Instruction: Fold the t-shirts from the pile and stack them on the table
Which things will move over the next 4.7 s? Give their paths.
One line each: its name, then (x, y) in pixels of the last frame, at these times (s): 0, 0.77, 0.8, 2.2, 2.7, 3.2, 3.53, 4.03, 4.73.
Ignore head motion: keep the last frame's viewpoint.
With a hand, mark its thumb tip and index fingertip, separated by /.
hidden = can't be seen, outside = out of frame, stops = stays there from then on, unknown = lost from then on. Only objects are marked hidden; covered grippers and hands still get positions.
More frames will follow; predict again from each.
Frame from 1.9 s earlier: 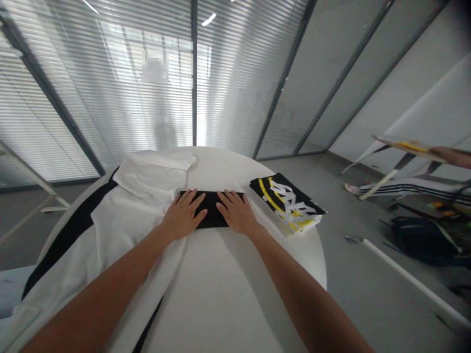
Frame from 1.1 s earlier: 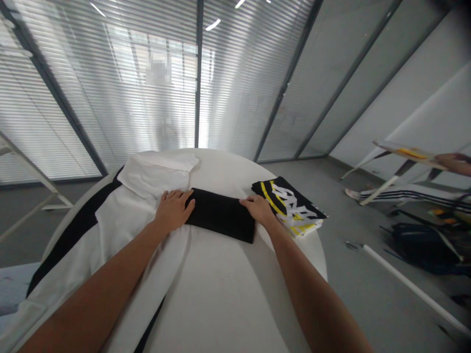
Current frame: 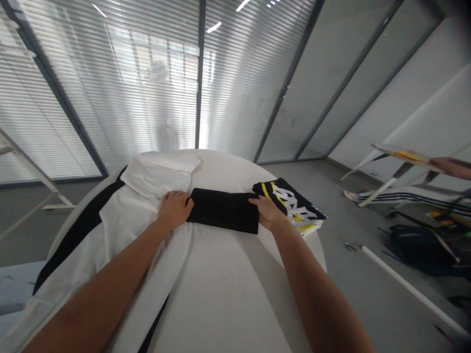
folded plain black t-shirt: (225, 211) (228, 208) (228, 207) (293, 201) stops
white t-shirt: (133, 224) (133, 224) (133, 224) (133, 224) (133, 224) (133, 224) (133, 224) (151, 233) (129, 243)
left hand: (191, 199)/(191, 200) (190, 199)/(192, 200) (190, 199)/(191, 201) (189, 203)/(191, 200) (189, 203)/(191, 200) (189, 203)/(192, 200) (189, 203)/(192, 200) (173, 196)/(178, 193) (114, 206)/(112, 198)

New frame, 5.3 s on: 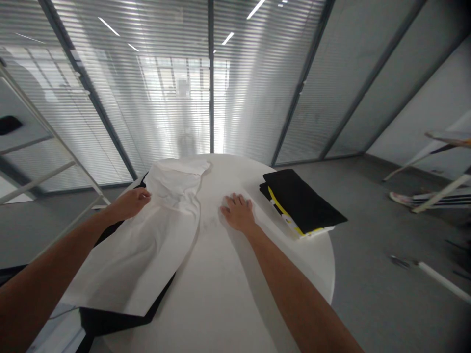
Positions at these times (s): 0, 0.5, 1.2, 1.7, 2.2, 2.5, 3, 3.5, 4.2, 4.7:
white t-shirt: (149, 235) (157, 237) (178, 227) (187, 232) (189, 237) (187, 238) (183, 238) (178, 232) (185, 230) (183, 227)
left hand: (151, 198)/(150, 199) (184, 190)/(182, 189) (234, 180)/(236, 180) (212, 189)/(217, 187) (204, 210)/(210, 208) stops
right hand: (223, 207)/(227, 197) (223, 207)/(227, 197) (235, 192)/(231, 200) (237, 199)/(232, 200) unknown

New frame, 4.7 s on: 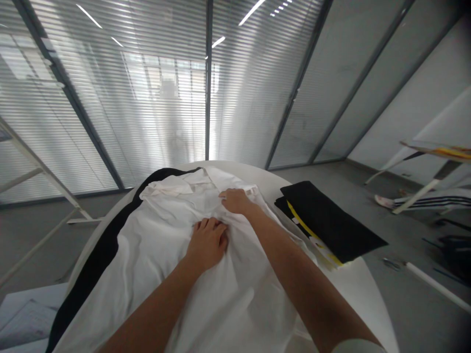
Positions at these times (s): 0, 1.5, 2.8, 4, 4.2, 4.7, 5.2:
white t-shirt: (193, 261) (198, 256) (204, 243) (200, 242) (203, 241) stops
left hand: (223, 237)/(227, 229) (221, 237)/(228, 228) (169, 170)/(161, 171) unknown
right hand: (223, 201)/(220, 197) (240, 190)/(243, 182) (235, 192)/(235, 183) (235, 192)/(237, 181) (235, 192)/(235, 184) (235, 192)/(234, 186) (232, 188)/(226, 181)

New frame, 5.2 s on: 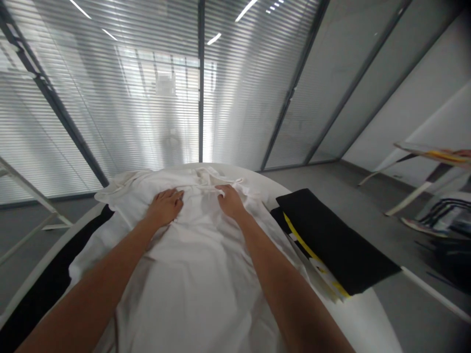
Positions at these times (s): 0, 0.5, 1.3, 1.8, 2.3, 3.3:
white t-shirt: (188, 265) (192, 260) (195, 270) (193, 290) (192, 297) (188, 283)
left hand: (180, 200)/(183, 192) (179, 200)/(183, 192) (179, 210)/(179, 211) (173, 218)/(173, 221) (173, 232)/(174, 237) (172, 229)/(170, 235)
right hand: (221, 196)/(215, 188) (239, 184)/(249, 171) (209, 211)/(208, 203) (210, 227)/(208, 216) (211, 240)/(209, 225) (224, 204)/(225, 192)

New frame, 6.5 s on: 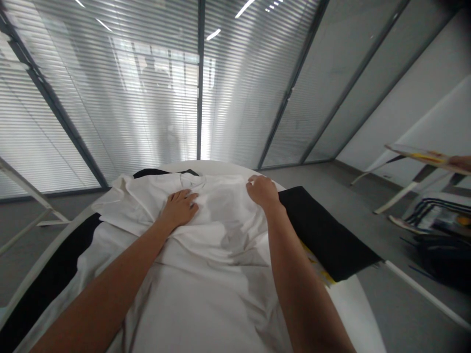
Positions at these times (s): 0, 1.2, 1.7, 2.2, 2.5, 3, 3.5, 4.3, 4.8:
right hand: (251, 183)/(250, 181) (258, 188)/(264, 170) (284, 166)/(283, 156) unknown

